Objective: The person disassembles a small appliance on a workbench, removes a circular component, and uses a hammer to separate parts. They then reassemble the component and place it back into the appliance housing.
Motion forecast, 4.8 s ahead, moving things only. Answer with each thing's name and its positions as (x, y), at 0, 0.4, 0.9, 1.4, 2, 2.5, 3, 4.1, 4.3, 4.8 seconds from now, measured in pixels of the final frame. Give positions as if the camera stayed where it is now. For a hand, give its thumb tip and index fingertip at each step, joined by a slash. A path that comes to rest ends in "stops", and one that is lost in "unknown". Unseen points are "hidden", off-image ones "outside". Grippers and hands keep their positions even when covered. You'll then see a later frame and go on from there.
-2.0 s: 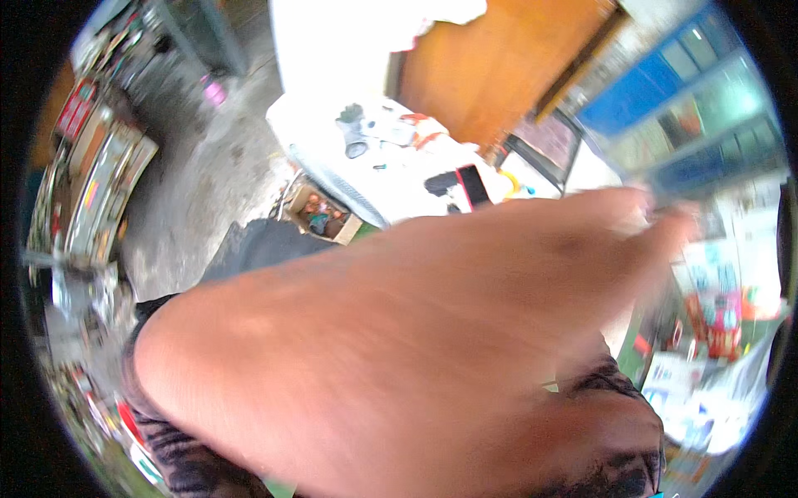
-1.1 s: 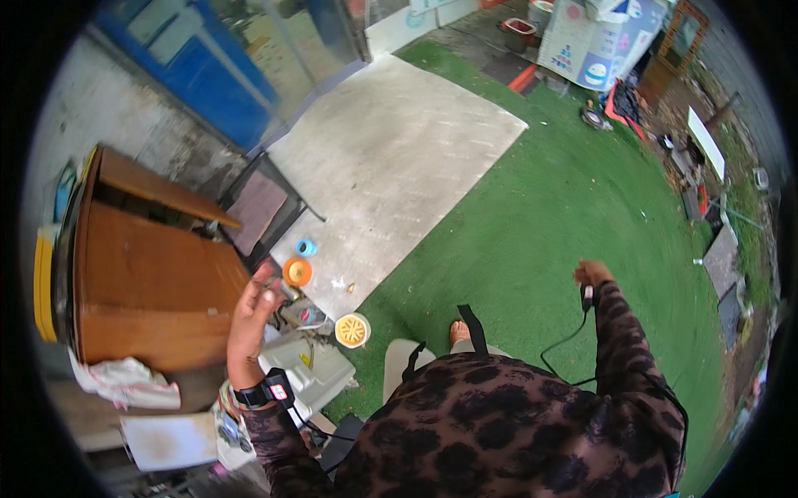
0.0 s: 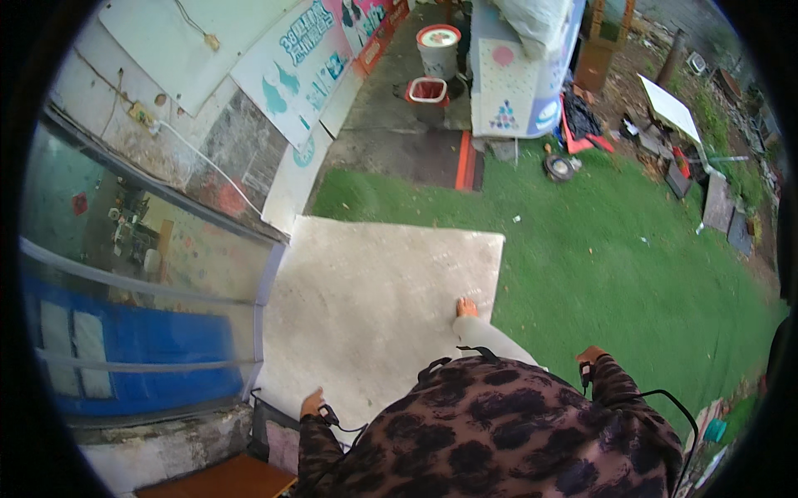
left hand: (320, 386)/(321, 391) (290, 296)/(292, 305) (282, 150)/(285, 158) (314, 68)/(314, 77) (341, 29)/(341, 35) (349, 21)/(349, 27) (380, 1)/(381, 7) outside outside outside
right hand: (578, 359)/(584, 361) (509, 171)/(512, 176) (488, 181)/(490, 186) (448, 86)/(452, 91) (432, 70)/(432, 73) (429, 63)/(429, 66) (448, 62)/(447, 65) outside outside outside

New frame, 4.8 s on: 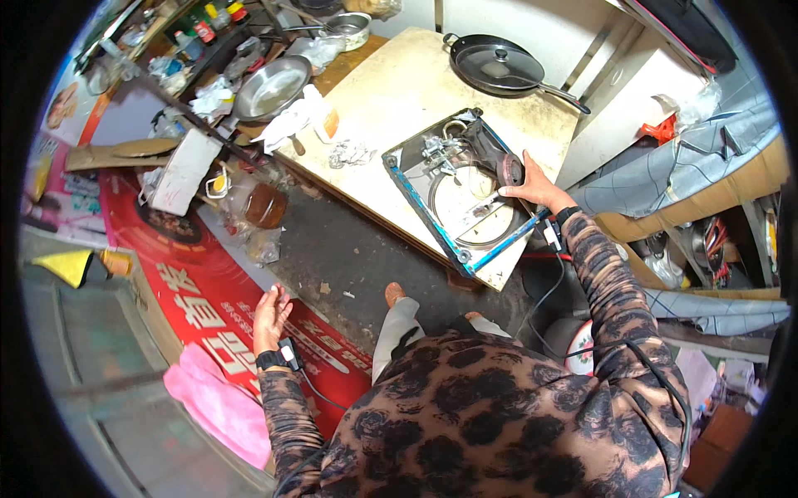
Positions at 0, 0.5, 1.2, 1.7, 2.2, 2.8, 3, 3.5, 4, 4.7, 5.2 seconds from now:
dark cast-iron gas burner with twin tubes: (499, 162) (499, 160) (500, 150) (512, 155) (510, 156) (511, 158) (510, 157) (508, 160) (505, 157) (489, 160) (481, 166)
left hand: (273, 288)/(278, 286) (277, 199)/(287, 198) (365, 128)/(376, 132) (445, 124)/(452, 133) (506, 158)/(504, 165) (492, 198)/(494, 194) (493, 198)/(495, 193) (496, 192)/(496, 191) (496, 154)/(492, 156) (466, 138)/(475, 148) (462, 167)/(464, 168)
right hand: (502, 194)/(526, 151) (500, 191)/(520, 154) (496, 179)/(523, 160) (510, 183)/(533, 172) (504, 186)/(529, 168) (506, 183)/(524, 171) (506, 180)/(523, 171) (503, 184)/(523, 173) (495, 184)/(524, 167) (506, 182)/(507, 178) (502, 194)/(509, 182)

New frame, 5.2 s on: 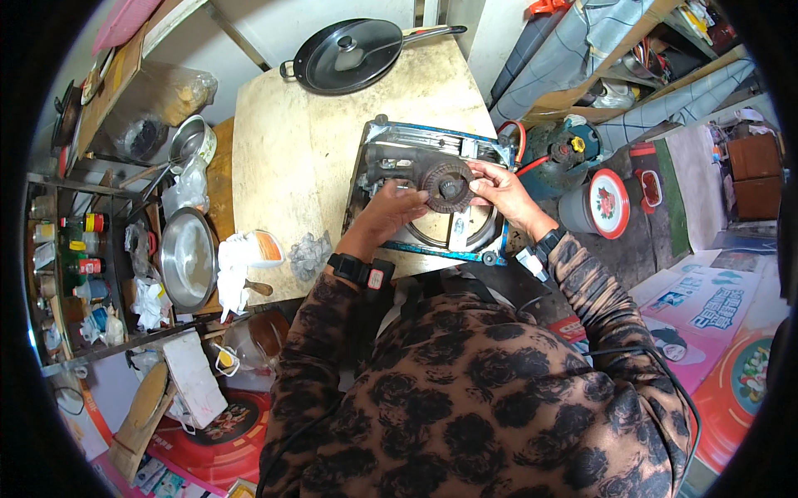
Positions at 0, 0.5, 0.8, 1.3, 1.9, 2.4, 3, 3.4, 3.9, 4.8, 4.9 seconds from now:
dark cast-iron gas burner with twin tubes: (440, 179) (444, 190) (446, 192) (462, 195) (465, 212) (459, 204) (455, 200) (457, 193) (457, 177) (450, 168) (448, 169)
left hand: (420, 191)/(416, 184) (432, 214)/(419, 200) (441, 228)/(428, 208) (454, 230)/(441, 206) (453, 233)/(446, 208) (456, 231)/(446, 208) (450, 234)/(437, 214) (456, 230)/(441, 209) (460, 214)/(443, 199) (449, 190)/(443, 192) (443, 191)/(440, 194)
right hand: (474, 184)/(466, 164) (477, 206)/(474, 182) (480, 220)/(481, 194) (479, 218)/(480, 192) (480, 233)/(484, 199) (474, 222)/(480, 186) (465, 220)/(474, 184) (469, 215)/(478, 182) (473, 194)/(477, 177) (475, 177)/(467, 155) (471, 176)/(465, 154)

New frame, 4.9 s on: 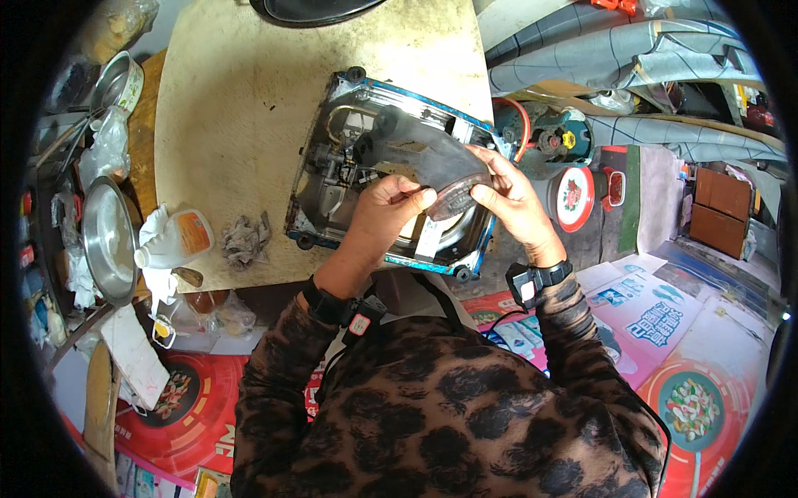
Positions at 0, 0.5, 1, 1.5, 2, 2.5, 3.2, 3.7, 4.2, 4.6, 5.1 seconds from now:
dark cast-iron gas burner with twin tubes: (440, 168) (467, 195) (545, 247) (540, 253) (518, 240) (548, 249) (575, 272) (527, 224) (486, 211) (487, 181) (460, 173)
thin metal pin: hidden hidden (375, 183) hidden hidden hidden (380, 160) hidden hidden hidden hidden
left hand: (428, 195)/(422, 198) (409, 179)/(408, 169) (339, 153)/(354, 148) (323, 162)/(327, 138) (328, 168)/(330, 143) (325, 164)/(324, 140) (393, 169)/(386, 146) (398, 143)/(410, 138) (415, 144)/(399, 120) (252, 208)/(257, 178) (252, 298)/(261, 276)
right hand: (473, 190)/(466, 150) (457, 158)/(445, 134) (403, 175)/(393, 141) (379, 197)/(363, 157) (351, 205)/(346, 168) (372, 208)/(369, 175) (470, 167)/(454, 155) (499, 164)/(481, 149) (501, 162)/(483, 149) (502, 158)/(485, 152) (495, 161)/(484, 150)

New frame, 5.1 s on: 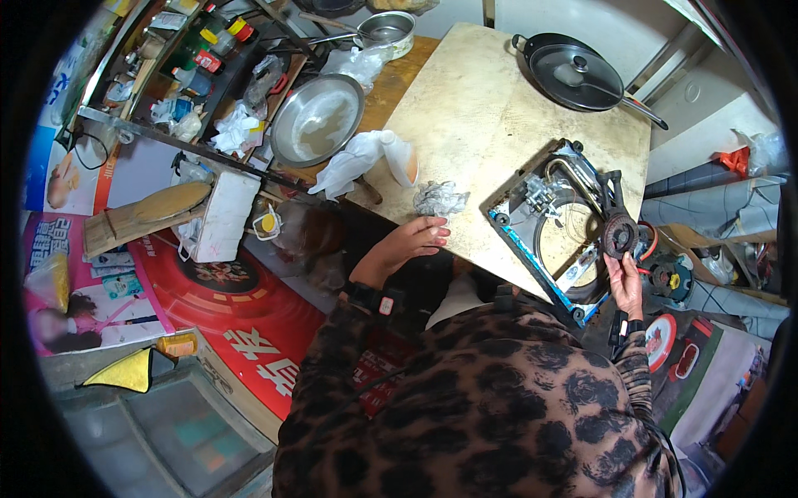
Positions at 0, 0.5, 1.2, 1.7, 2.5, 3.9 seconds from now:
dark cast-iron gas burner with twin tubes: (617, 229) (626, 232) (634, 234) (659, 246) (676, 329) hidden
left hand: (437, 230)/(445, 226) (423, 222)/(431, 216) (460, 199)/(472, 198) (516, 194)/(524, 196) (659, 376)/(659, 366) (714, 367)/(710, 362)
right hand: (627, 254)/(622, 244) (626, 250)/(616, 245) (624, 252)/(613, 246) (616, 264)/(605, 264) (607, 411)/(601, 405) (644, 448)/(641, 446)

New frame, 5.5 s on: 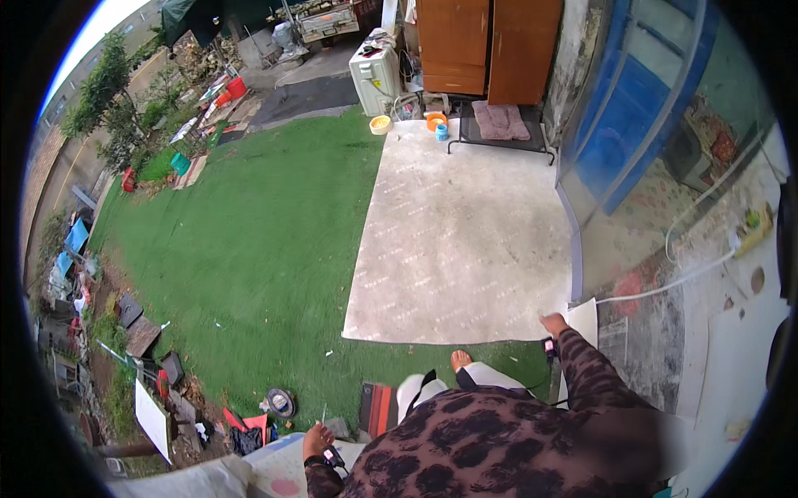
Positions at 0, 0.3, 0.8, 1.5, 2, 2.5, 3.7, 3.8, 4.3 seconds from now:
left hand: (315, 421)/(322, 426) (295, 381)/(302, 389) (236, 266)/(239, 272) (239, 239)/(239, 249) (225, 157)/(226, 163) (240, 128)/(239, 136) (282, 69)/(281, 73) (284, 66)/(283, 70) (302, 52)/(302, 56)
right hand: (539, 318)/(545, 325) (466, 227)/(468, 233) (436, 208)/(444, 214) (377, 128)/(382, 133) (344, 114)/(349, 119) (350, 103)/(353, 106) (351, 62)/(351, 63) (355, 57)/(356, 58) (364, 43)/(365, 46)

